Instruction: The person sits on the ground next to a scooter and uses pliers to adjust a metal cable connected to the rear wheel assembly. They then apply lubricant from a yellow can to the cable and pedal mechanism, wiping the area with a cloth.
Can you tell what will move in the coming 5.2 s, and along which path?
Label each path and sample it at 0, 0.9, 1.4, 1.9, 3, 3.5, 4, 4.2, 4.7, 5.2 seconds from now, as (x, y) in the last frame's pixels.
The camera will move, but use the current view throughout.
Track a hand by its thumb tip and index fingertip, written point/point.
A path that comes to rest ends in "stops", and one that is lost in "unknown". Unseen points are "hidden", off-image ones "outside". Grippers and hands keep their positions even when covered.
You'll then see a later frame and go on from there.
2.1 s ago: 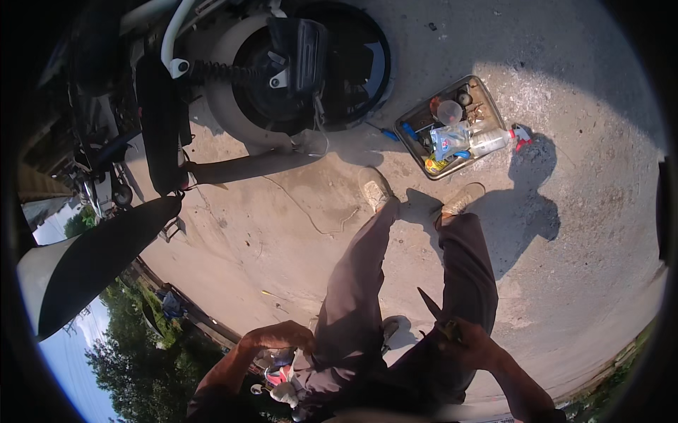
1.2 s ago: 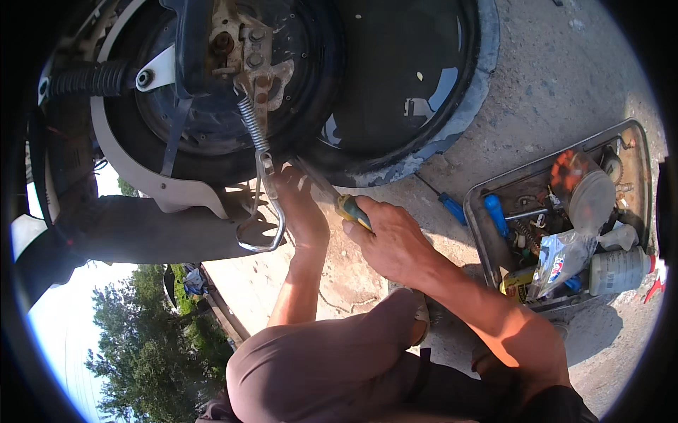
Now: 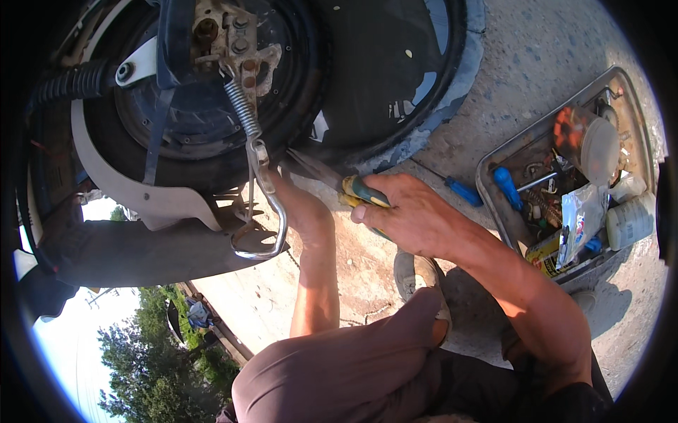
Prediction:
green and yellow needle-nose pliers: (346, 188) (339, 178) (345, 189) (353, 209) (335, 192) stops
left hand: (266, 176)/(269, 155) (268, 172)/(267, 155) (287, 191)/(310, 178) (317, 172)/(327, 159) (280, 167)/(286, 161) (283, 166)/(287, 161) (282, 168)/(283, 162) stops
right hand: (359, 209)/(370, 204) (343, 204)/(365, 176) (361, 223)/(367, 188) (364, 246)/(369, 221) (347, 216)/(356, 220) (347, 215)/(358, 218) (348, 217)/(358, 224) (346, 219)/(359, 224) stops

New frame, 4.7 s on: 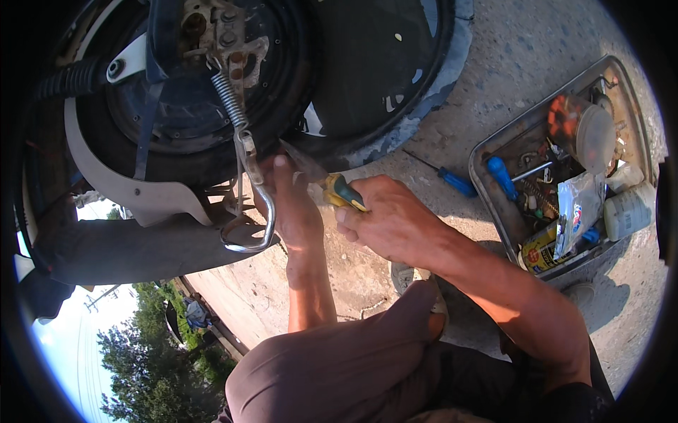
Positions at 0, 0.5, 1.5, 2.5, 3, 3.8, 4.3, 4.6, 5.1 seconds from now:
right hand: (341, 211)/(354, 215) (341, 213)/(356, 219) (333, 210)/(346, 223) (334, 214)/(347, 231) (336, 218)/(346, 231) (328, 213)/(324, 220) (334, 217)/(336, 223) (335, 213)/(335, 216) (335, 215)/(329, 218)

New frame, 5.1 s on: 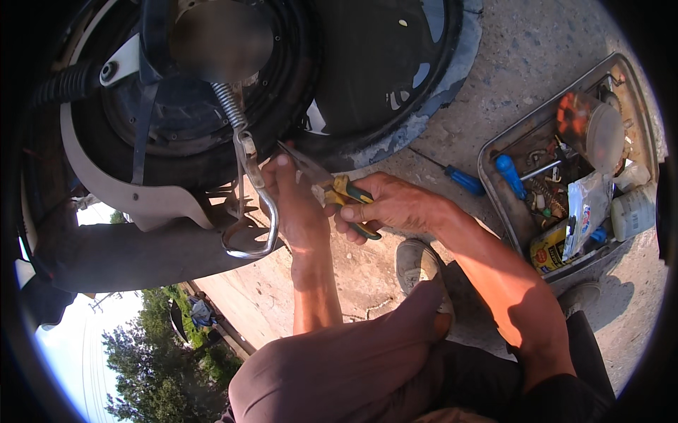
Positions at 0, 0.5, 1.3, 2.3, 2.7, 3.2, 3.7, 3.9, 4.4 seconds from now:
green and yellow needle-nose pliers: (336, 188) (335, 188) (333, 190) (323, 200) (321, 201) (321, 201) (333, 200) (339, 194) (367, 201)
left hand: (277, 159)/(286, 150) (278, 159)/(284, 151) (276, 157)/(287, 152) (282, 163)/(284, 155) (277, 161)/(280, 160) (268, 157)/(274, 151) (272, 157)/(271, 151) (279, 151)/(277, 148) (281, 146)/(284, 151)
right hand: (340, 215)/(334, 218) (339, 212)/(331, 213) (336, 213)/(328, 215) (329, 216)/(316, 224) (319, 219)/(314, 226) (316, 220)/(320, 228) (325, 218)/(330, 226) (334, 212)/(337, 222) (370, 225)/(361, 235)

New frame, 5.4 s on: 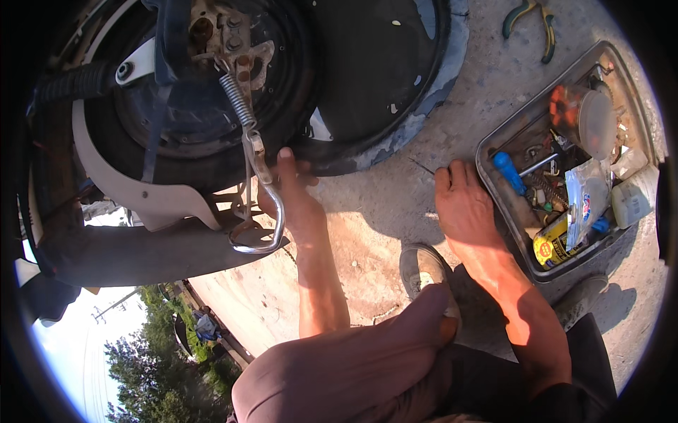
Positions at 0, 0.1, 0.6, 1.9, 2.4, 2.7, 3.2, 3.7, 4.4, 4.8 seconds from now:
blue-handled awl: (436, 176) (409, 201) (343, 201) (303, 172) (301, 168) (299, 165) (296, 161) (301, 156) (340, 195) hidden
left hand: (283, 151)/(289, 159) (280, 153)/(287, 160) (278, 151)/(289, 167) (289, 153)/(287, 162) (287, 152)/(290, 163) (283, 157)/(287, 165) (266, 162)/(275, 161) (287, 146)/(286, 149) (271, 156)/(283, 150) (290, 150)/(296, 150)
right hand: (449, 196)/(446, 181) (419, 223)/(419, 203) (369, 234)/(353, 200) (313, 214)/(306, 169) (313, 210)/(311, 166) (311, 196)/(302, 161) (327, 201)/(314, 165) (338, 195)/(317, 157) (320, 176)/(302, 160) (305, 194)/(293, 154)

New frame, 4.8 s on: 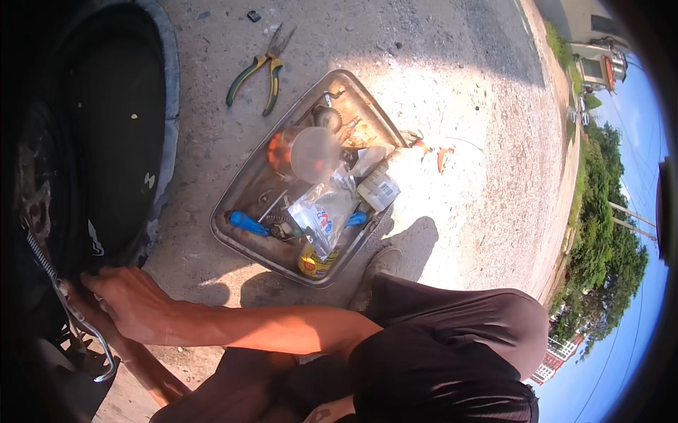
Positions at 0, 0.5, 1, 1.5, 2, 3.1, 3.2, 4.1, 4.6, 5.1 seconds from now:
blue-handled awl: hidden hidden hidden (116, 278) (128, 293) stops
yellow can: (317, 259) (317, 259) (317, 259) (317, 259) (317, 259) (336, 232) (337, 228) (272, 296) (232, 291) (220, 279)
silver and blue foil packet: (324, 211) (324, 211) (324, 211) (324, 211) (324, 211) (359, 170) (358, 164) (346, 174) stops
left hand: (86, 259)/(91, 256) (78, 268)/(82, 263) (74, 265)/(77, 258) (85, 268)/(84, 262) (253, 273)/(234, 243) (294, 247)/(276, 205) (289, 250)/(276, 212) (272, 323)/(248, 294) (218, 294)/(207, 286) (216, 293)/(200, 271)
right hand: (111, 302)/(89, 268) (132, 291)/(98, 264) (111, 296)/(93, 274) (128, 287)/(118, 243) (331, 191)/(305, 172) (355, 233)/(335, 221) (357, 220)/(337, 207) (291, 318)/(259, 286) (247, 300)/(215, 271) (234, 296)/(207, 260)

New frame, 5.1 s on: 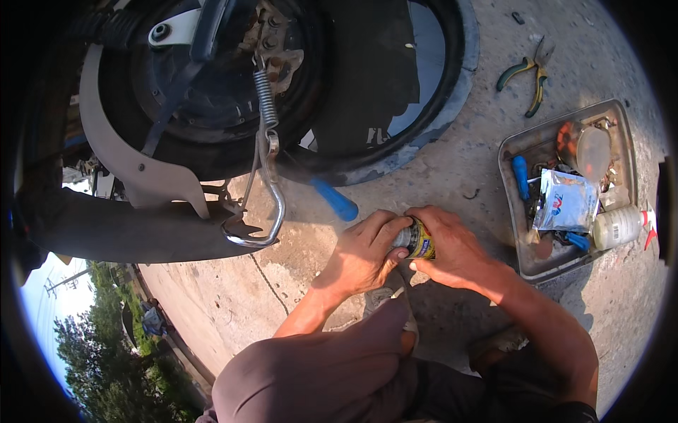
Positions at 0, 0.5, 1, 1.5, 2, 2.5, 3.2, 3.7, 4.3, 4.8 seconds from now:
yellow can: (416, 240) (416, 240) (421, 230) (417, 227) (411, 229) (410, 223) (355, 259) (355, 259) (355, 259) hidden
left hand: (408, 249)/(407, 221) (409, 230)/(392, 238) (415, 233)/(401, 217) (408, 237)/(406, 209) (403, 231)/(397, 214) (400, 229)/(387, 205) (351, 199)/(354, 186) (392, 230)/(395, 225) unknown
right hand: (417, 262)/(414, 216) (425, 251)/(417, 216) (428, 251)/(422, 208) (427, 246)/(420, 204) (422, 245)/(417, 205) (426, 243)/(423, 202) (197, 128)/(217, 131) (200, 114)/(220, 113) (192, 121)/(220, 119) (208, 131)/(226, 120)

